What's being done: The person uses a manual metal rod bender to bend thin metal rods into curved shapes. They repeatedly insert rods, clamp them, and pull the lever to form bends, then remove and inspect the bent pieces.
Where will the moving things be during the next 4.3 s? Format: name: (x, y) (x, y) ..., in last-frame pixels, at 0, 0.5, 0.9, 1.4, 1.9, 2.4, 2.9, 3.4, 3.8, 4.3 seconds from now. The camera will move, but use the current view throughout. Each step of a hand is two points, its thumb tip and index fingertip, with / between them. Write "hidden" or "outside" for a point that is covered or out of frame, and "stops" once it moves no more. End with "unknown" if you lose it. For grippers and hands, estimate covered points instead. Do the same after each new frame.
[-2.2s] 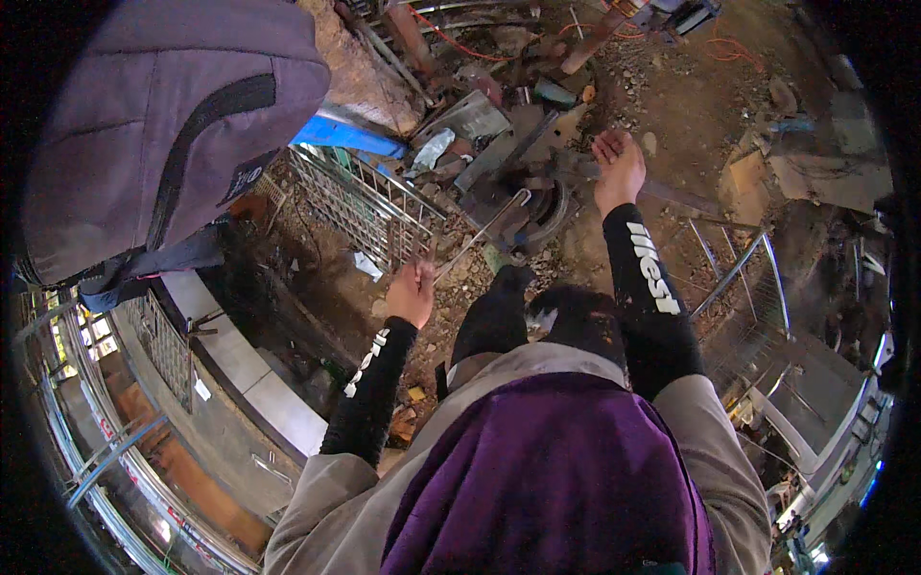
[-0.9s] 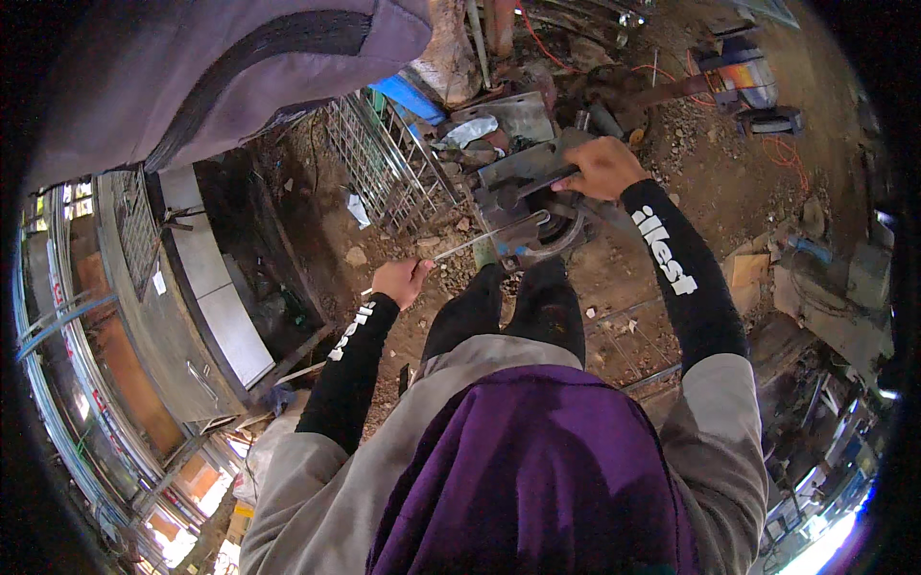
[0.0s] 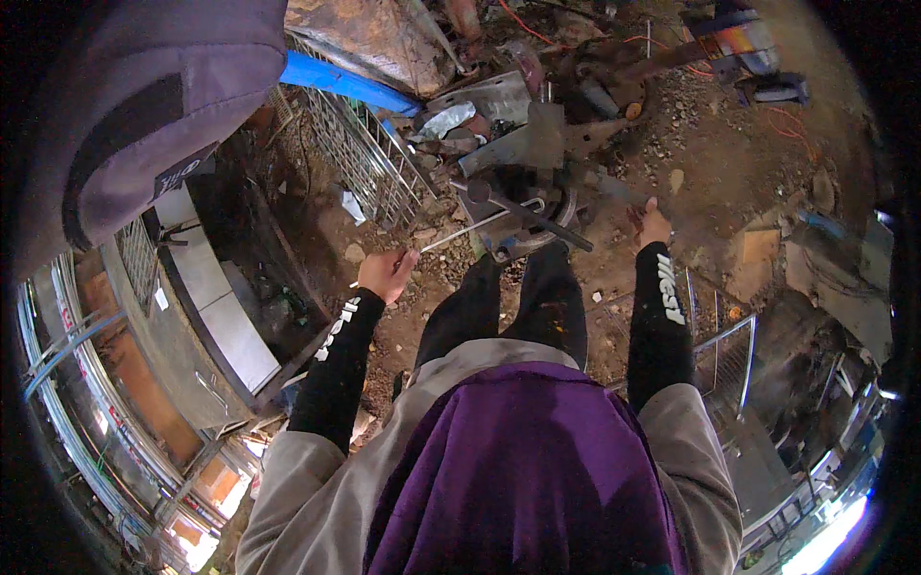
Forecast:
thin metal rod with hooked end: (465, 231) (456, 258) (469, 234) (466, 234) (463, 235) (466, 234) (470, 231) (472, 267) (463, 266) (516, 246)
bender's long flat steel lever: (627, 196) (622, 127) (632, 122) (631, 123) (630, 123) (641, 159) (650, 161) (633, 159) stops
left hand: (417, 253)/(400, 268) (435, 266)/(410, 278) (434, 253)/(412, 270) (429, 252)/(409, 269) (429, 253)/(407, 270) (431, 250)/(408, 268) (433, 248)/(409, 265) (421, 304)/(411, 312) (444, 344)/(451, 348) (495, 316)/(492, 312)
right hand: (651, 196)/(642, 201) (626, 116)/(627, 128) (623, 114)/(625, 125) (628, 113)/(621, 127) (626, 111)/(621, 125) (647, 151)/(640, 160) (638, 154)/(639, 175) (620, 227)/(628, 227) (541, 264)/(531, 255) (525, 251)/(506, 240)

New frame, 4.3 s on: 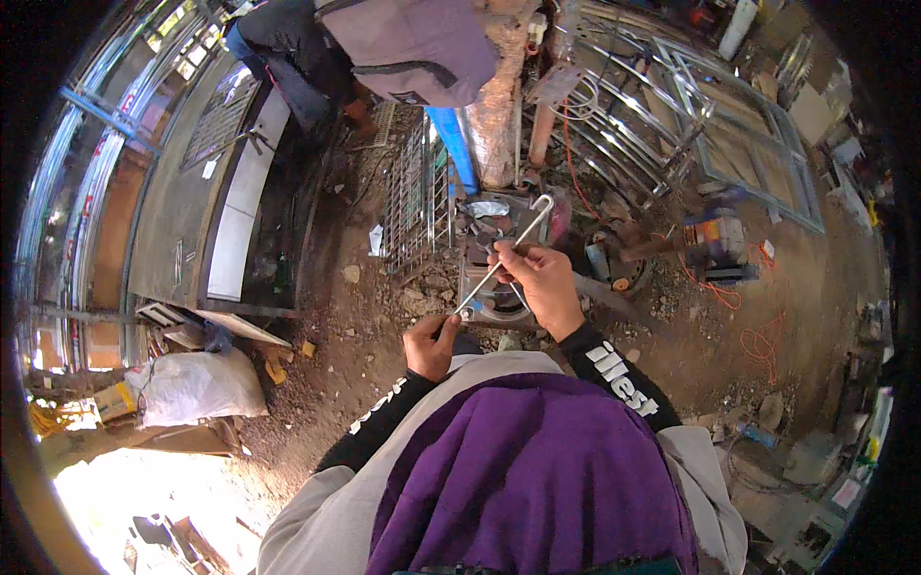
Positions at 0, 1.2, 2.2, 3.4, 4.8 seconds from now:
thin metal rod with hooked end: (497, 267) (523, 260) (604, 272) (588, 265) (565, 287)
left hand: (454, 317)/(451, 320) (472, 302)/(468, 297) (498, 267)/(509, 260) (465, 219)/(473, 243) (519, 222)/(533, 247)
right hand: (505, 252)/(495, 252) (574, 246)/(553, 237) (556, 281)/(565, 272) (602, 275)/(612, 267) (574, 292)/(559, 296)

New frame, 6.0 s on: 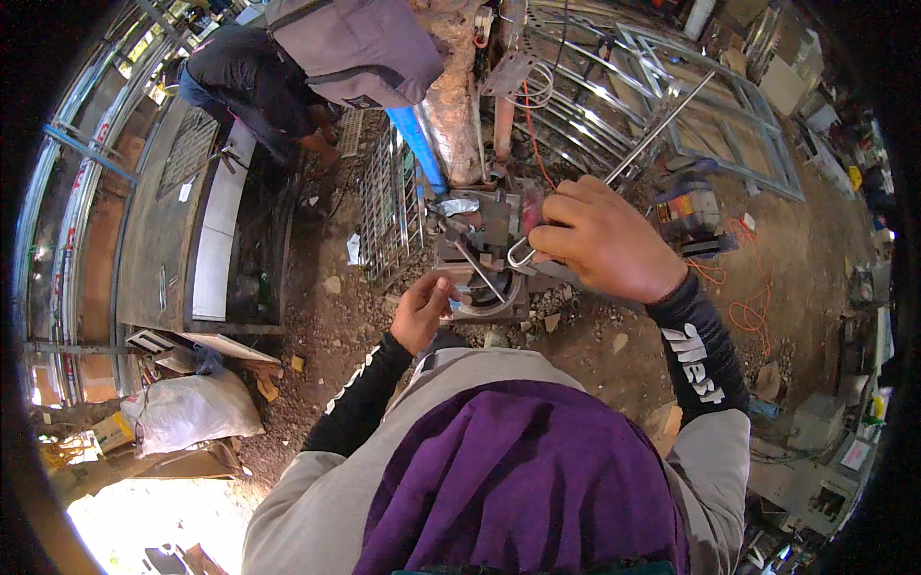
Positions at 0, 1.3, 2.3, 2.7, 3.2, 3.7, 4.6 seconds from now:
thin metal rod with hooked end: (612, 175) (573, 277) (473, 280) (466, 273) (472, 214) (525, 259) (538, 297)
left hand: (442, 280)/(456, 284) (479, 299)/(481, 313) (422, 236)/(443, 246) (433, 243)/(461, 258) (474, 199)/(478, 233) (525, 250)/(511, 281) (530, 294)/(517, 320)
right hand: (553, 255)/(552, 245) (494, 318)/(502, 308) (509, 327)/(508, 320) (506, 324)/(503, 311) (515, 303)/(508, 303) (567, 275)/(553, 276) (580, 287)/(552, 305)

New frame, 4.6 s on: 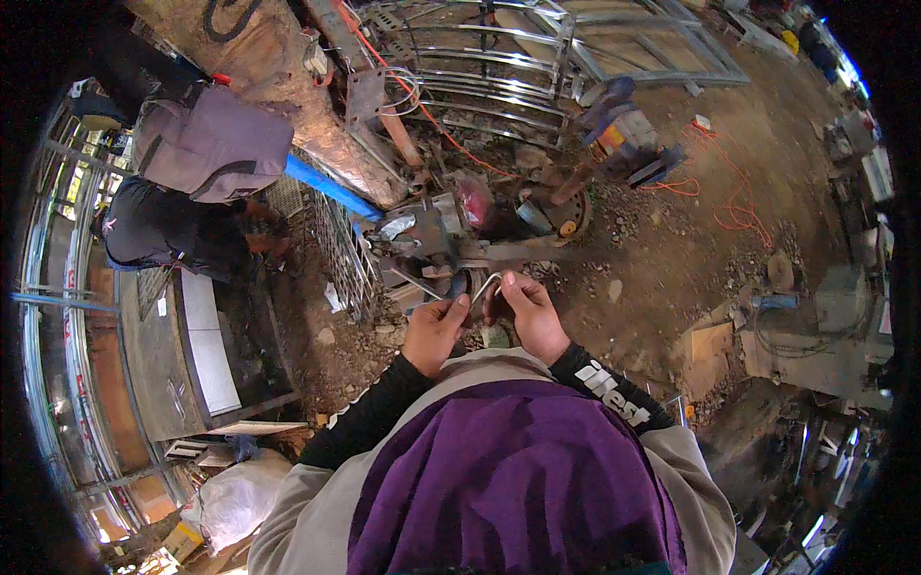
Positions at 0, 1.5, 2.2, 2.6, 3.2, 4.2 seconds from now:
thin metal rod with hooked end: (473, 298) (465, 313) (568, 321) (538, 408) (487, 493) (401, 533)
left hand: (465, 297)/(466, 325) (456, 310)/(460, 340) (467, 308)/(455, 313) (497, 347)/(486, 335) (478, 428)/(475, 411) (423, 522)/(436, 521)
right hand: (509, 273)/(489, 300) (492, 287)/(481, 309) (656, 335)/(634, 335) (567, 460)/(552, 451) (492, 551)/(486, 534) (372, 550)/(368, 544)

